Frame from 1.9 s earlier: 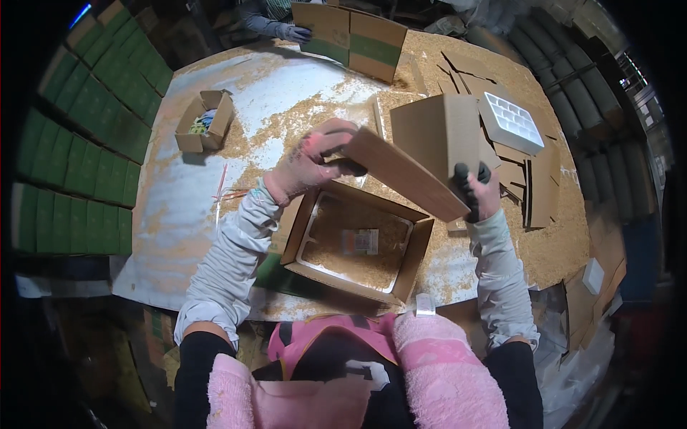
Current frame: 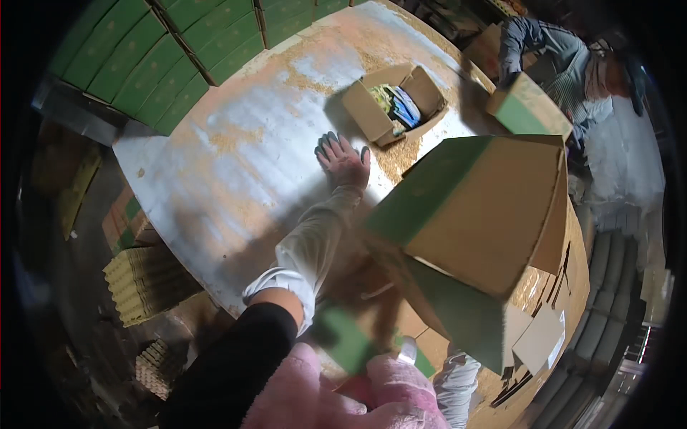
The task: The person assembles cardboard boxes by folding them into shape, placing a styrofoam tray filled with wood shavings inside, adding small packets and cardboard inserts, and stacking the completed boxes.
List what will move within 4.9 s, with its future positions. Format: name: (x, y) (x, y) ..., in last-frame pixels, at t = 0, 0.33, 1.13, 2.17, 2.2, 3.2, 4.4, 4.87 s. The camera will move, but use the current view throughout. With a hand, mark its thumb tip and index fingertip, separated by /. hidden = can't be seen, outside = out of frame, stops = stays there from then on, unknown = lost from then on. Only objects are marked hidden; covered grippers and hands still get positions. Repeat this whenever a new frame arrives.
green and brown cardboard box: (472, 236) (317, 130) (296, 151) stops
green and brown cardboard box: (360, 327) (374, 332) (410, 342) (433, 359) (432, 359) (407, 349) (438, 377) (438, 377)
folded cardboard insert: hidden (319, 137) (291, 151) stops
styrofoam tray of wood shavings: hidden hidden hidden hidden hidden hidden (455, 317) (442, 362)
left hand: (375, 160)/(357, 142) (366, 250)/(357, 228) (342, 324)/(349, 312) (448, 353)/(470, 361) (436, 348)/(457, 354) (382, 331)/(393, 316) (425, 305)/(432, 291) (444, 335)/(452, 314)
right hand: (488, 294)/(476, 283) (358, 165)/(371, 161) (469, 367)/(498, 352) (440, 390)/(438, 376) (451, 400)/(451, 380) (426, 372)/(430, 371) (464, 408)/(472, 394) (463, 395)/(469, 386)

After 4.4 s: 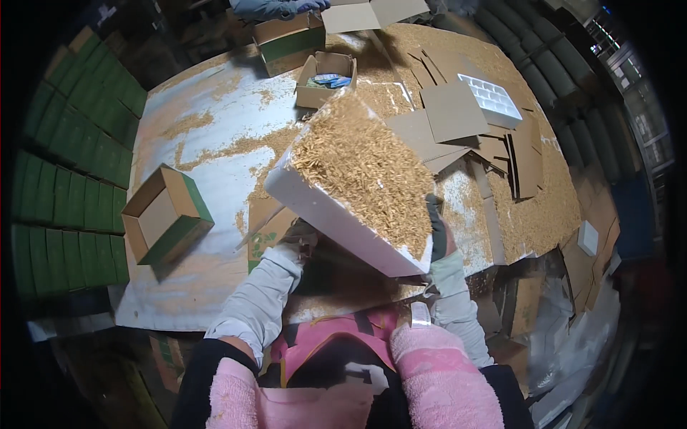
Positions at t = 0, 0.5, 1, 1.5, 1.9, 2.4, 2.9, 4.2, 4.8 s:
green and brown cardboard box: (360, 281) (360, 281) (360, 281) (360, 281) (360, 281) (360, 281) (370, 230) (151, 214) (151, 214)
green and brown cardboard box: (270, 238) (270, 238) (270, 238) (270, 238) (270, 238) (270, 238) (270, 238) (270, 238) (315, 212)
folded cardboard insert: (454, 112) (454, 112) (454, 112) (464, 112) (460, 142) (389, 230) (369, 228) (139, 220) (139, 220)
styrofoam tray of wood shavings: (354, 182) (389, 219) (382, 235) (377, 234) (377, 234) (377, 234) hidden hidden hidden
pale plastic strap: (290, 196) (290, 196) (290, 196) (290, 196) (290, 196) (290, 196) (290, 196) (290, 196) (239, 210)
left hand: (330, 201)/(328, 188) (329, 200)/(323, 183) (336, 207)/(331, 187) (298, 178)/(292, 170) (292, 175)/(288, 170) (307, 170)/(299, 149) (344, 227)/(328, 203) (178, 269)/(178, 257) (219, 246)/(211, 227)
right hand: (436, 227)/(432, 209) (448, 221)/(446, 209) (424, 225)/(431, 208) (497, 127)/(494, 127) (505, 180)/(505, 173) (412, 270)/(406, 268) (412, 241)/(423, 227) (209, 215)/(225, 179) (358, 213)/(377, 164)

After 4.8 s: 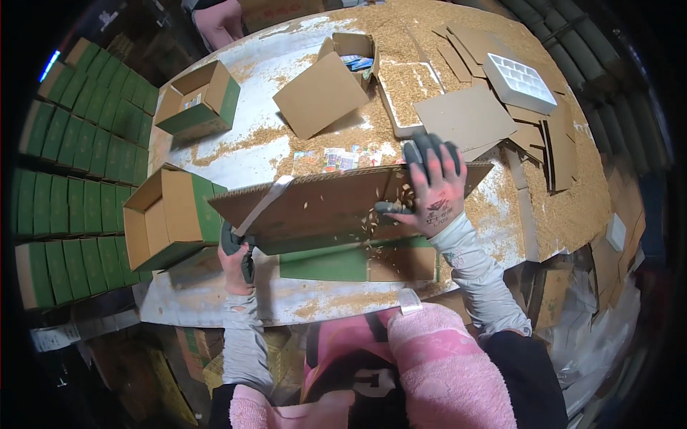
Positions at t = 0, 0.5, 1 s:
green and brown cardboard box: (343, 207) (347, 221) (371, 233)
pale plastic strap: (263, 206) (298, 241) (336, 142)
left hand: (243, 243)/(234, 223) (312, 200)/(316, 197) (404, 212)/(432, 209)
right hand: (390, 209)/(411, 157) (388, 202)/(384, 167) (411, 251)/(404, 250)

